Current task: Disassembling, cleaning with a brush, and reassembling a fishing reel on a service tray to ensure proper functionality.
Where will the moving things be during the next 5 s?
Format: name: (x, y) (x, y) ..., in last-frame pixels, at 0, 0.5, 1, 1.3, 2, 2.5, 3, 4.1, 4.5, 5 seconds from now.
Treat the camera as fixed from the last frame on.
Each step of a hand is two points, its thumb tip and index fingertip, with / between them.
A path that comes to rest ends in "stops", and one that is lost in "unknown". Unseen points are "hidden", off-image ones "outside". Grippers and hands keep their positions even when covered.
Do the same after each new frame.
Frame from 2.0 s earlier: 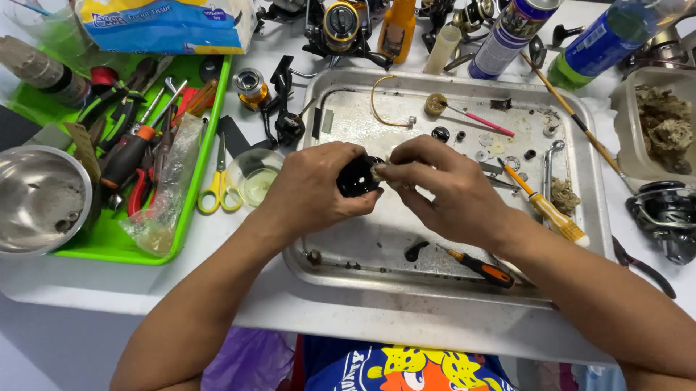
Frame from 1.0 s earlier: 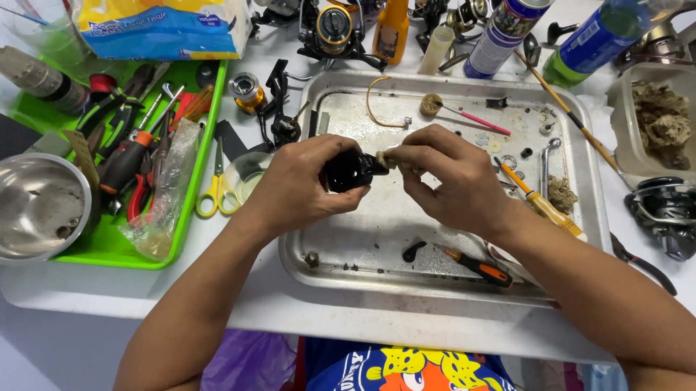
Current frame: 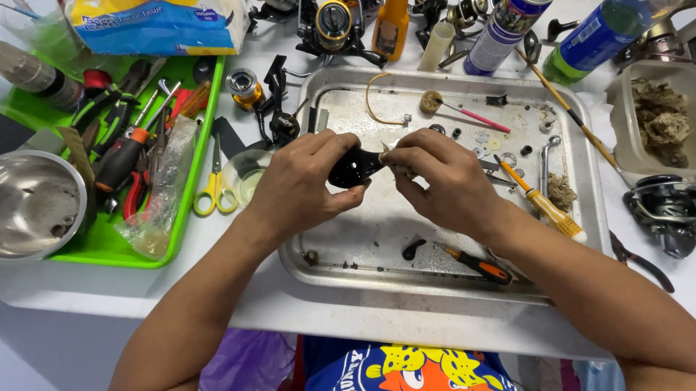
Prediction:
black fishing reel rotor: (352, 168) (358, 171) (345, 171) (342, 173) (364, 164) (361, 168) (357, 162) (376, 162) (361, 165) (371, 182)
dirty crumpled tissue wad: (396, 163) (396, 165) (401, 170) (380, 174) (379, 154) (366, 181) (386, 158) (409, 139) (383, 167) hidden
left hand: (369, 184)/(361, 144) (367, 186)/(358, 147) (362, 187)/(359, 148) (362, 193)/(360, 160) (377, 180)/(374, 151) (366, 148)/(364, 154) (364, 147)/(350, 155) (381, 191)/(375, 138) (377, 192)/(371, 145) (384, 207)/(384, 162)
right hand: (395, 159)/(383, 157) (391, 164)/(390, 153) (389, 170)/(385, 163) (390, 174)/(378, 178) (386, 158)/(384, 151) (369, 184)/(364, 188) (391, 167)/(384, 166) (407, 154)/(401, 131) (401, 177)/(388, 154) (387, 181)/(386, 182)

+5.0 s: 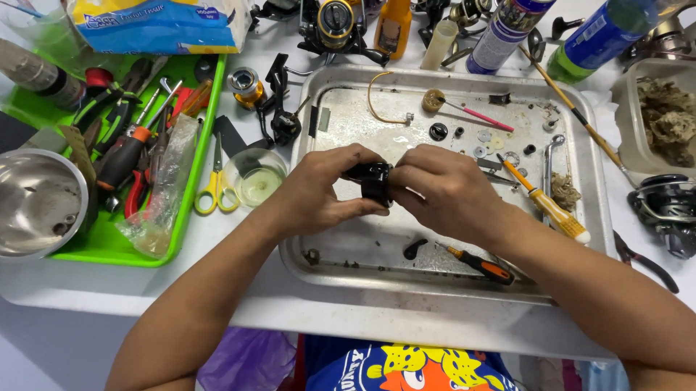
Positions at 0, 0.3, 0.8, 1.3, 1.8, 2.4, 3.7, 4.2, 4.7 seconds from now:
black fishing reel rotor: (373, 181) (381, 182) (388, 178) (367, 164) (361, 176) (377, 168) (363, 168) (360, 161) (358, 152)
dirty crumpled tissue wad: hidden hidden hidden (418, 131) (386, 167) (402, 173) (368, 148) (371, 158) (379, 154)
left hand: (386, 207)/(386, 162) (386, 198)/(390, 162) (387, 190)/(390, 172) (374, 190)/(370, 139) (368, 186)/(379, 150) (383, 174)/(394, 164) (377, 189)/(372, 127) (372, 194)/(371, 136) (374, 182)/(375, 134)
right hand: (389, 181)/(388, 181) (384, 178)/(388, 177) (381, 178)/(385, 187) (419, 138)/(425, 128) (399, 171)/(383, 164) (394, 187)/(383, 185) (389, 165)/(374, 155) (391, 172)/(377, 164) (394, 168)/(379, 154)

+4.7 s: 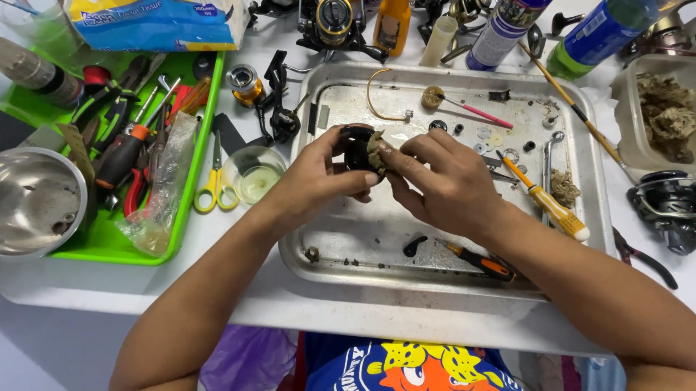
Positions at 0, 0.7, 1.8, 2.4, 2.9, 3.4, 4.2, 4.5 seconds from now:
black fishing reel rotor: (357, 150) (375, 145) (381, 164) (373, 165) (379, 161) (365, 162) (375, 153) (371, 157)
dirty crumpled tissue wad: (377, 152) (403, 171) (420, 148) (387, 157) (390, 161) (381, 173) (404, 148) (407, 147)
left hand: (373, 180)/(374, 132) (372, 160)/(364, 114) (386, 188)/(383, 137) (389, 192)/(383, 132) (385, 181)/(383, 135) (367, 150)/(370, 131) (367, 161)/(372, 122) (357, 158)/(366, 122)
right hand: (392, 166)/(378, 152) (405, 168)/(388, 178) (408, 156)/(410, 132) (395, 163)/(385, 149) (391, 171)/(392, 170) (386, 182)/(382, 179) (410, 145)/(405, 137) (412, 152)/(412, 137)

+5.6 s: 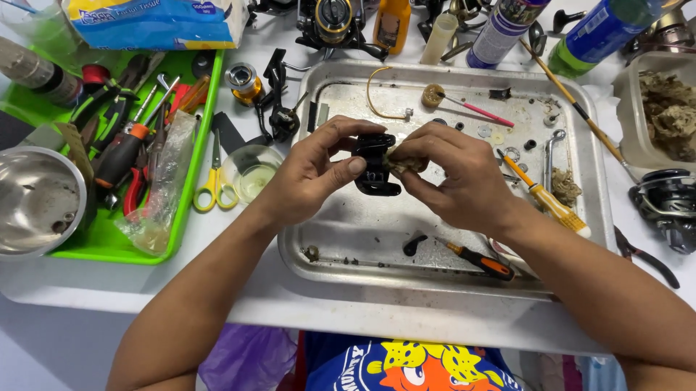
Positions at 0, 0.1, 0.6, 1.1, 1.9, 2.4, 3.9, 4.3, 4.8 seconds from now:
dirty crumpled tissue wad: (406, 163) (401, 170) (392, 156) (413, 157) (396, 162) (405, 179) (420, 146) (402, 164) (418, 162)
left hand: (363, 159)/(378, 126) (365, 164)/(380, 130) (365, 162)/(380, 129) (362, 164)/(375, 128) (362, 159)/(377, 126) (376, 179)/(390, 143) (371, 177)/(377, 129) (376, 176)/(380, 143) (375, 174)/(379, 136)
right hand: (399, 163)/(394, 156) (396, 170)/(390, 163) (400, 159)/(390, 160) (410, 157)/(400, 143) (400, 154)/(392, 147) (402, 168)/(394, 167) (425, 147)/(416, 135) (400, 163)/(389, 154) (408, 167)/(403, 149)

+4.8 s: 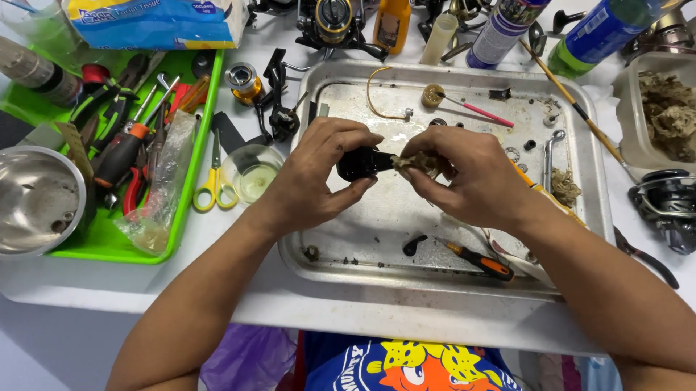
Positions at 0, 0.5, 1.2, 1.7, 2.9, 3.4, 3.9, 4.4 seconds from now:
black fishing reel rotor: (361, 164) (368, 171) (370, 173) (358, 160) (348, 149) (354, 163) (347, 151) (366, 161)
dirty crumpled tissue wad: (418, 163) (410, 161) (397, 166) (419, 152) (412, 159) (411, 152) (416, 157) (397, 161)
left hand: (374, 175)/(379, 137) (379, 180)/(388, 147) (379, 182)/(382, 155) (374, 173)/(359, 132) (366, 158)/(344, 119) (360, 174)/(367, 139) (342, 129)/(340, 108) (358, 142)/(364, 118)

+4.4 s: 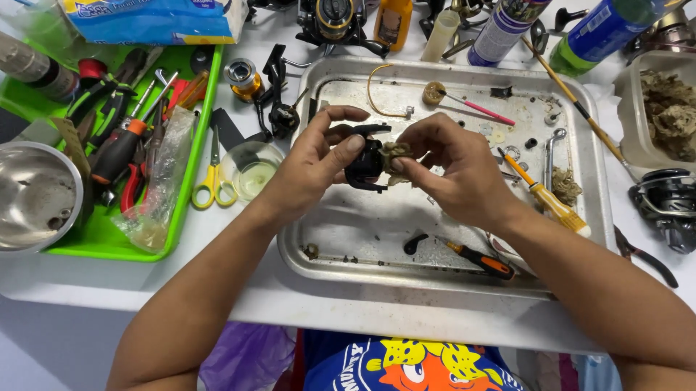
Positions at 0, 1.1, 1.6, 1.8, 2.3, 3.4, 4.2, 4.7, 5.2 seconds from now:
black fishing reel rotor: (365, 159) (384, 166) (367, 148) (377, 157) (378, 162) (373, 177) (358, 157) (366, 181) (358, 175)
dirty crumpled tissue wad: (397, 159) (399, 184) (407, 159) (389, 156) (398, 159) (373, 168) (418, 171) (391, 175) (385, 191)
left hand: (357, 140)/(364, 116) (389, 185)/(388, 141) (374, 165)/(358, 114) (392, 188)/(379, 129) (386, 177)/(382, 128) (369, 145)/(381, 139) (342, 126)/(359, 121) (345, 136)/(370, 142) (323, 135)/(350, 144)
right hand: (397, 164)/(401, 141) (396, 179)/(391, 170) (415, 150)/(412, 135) (391, 161)/(390, 143) (389, 164)/(385, 136) (378, 166)/(374, 158) (407, 172)/(404, 162) (385, 164)/(379, 154) (378, 173)/(373, 170)

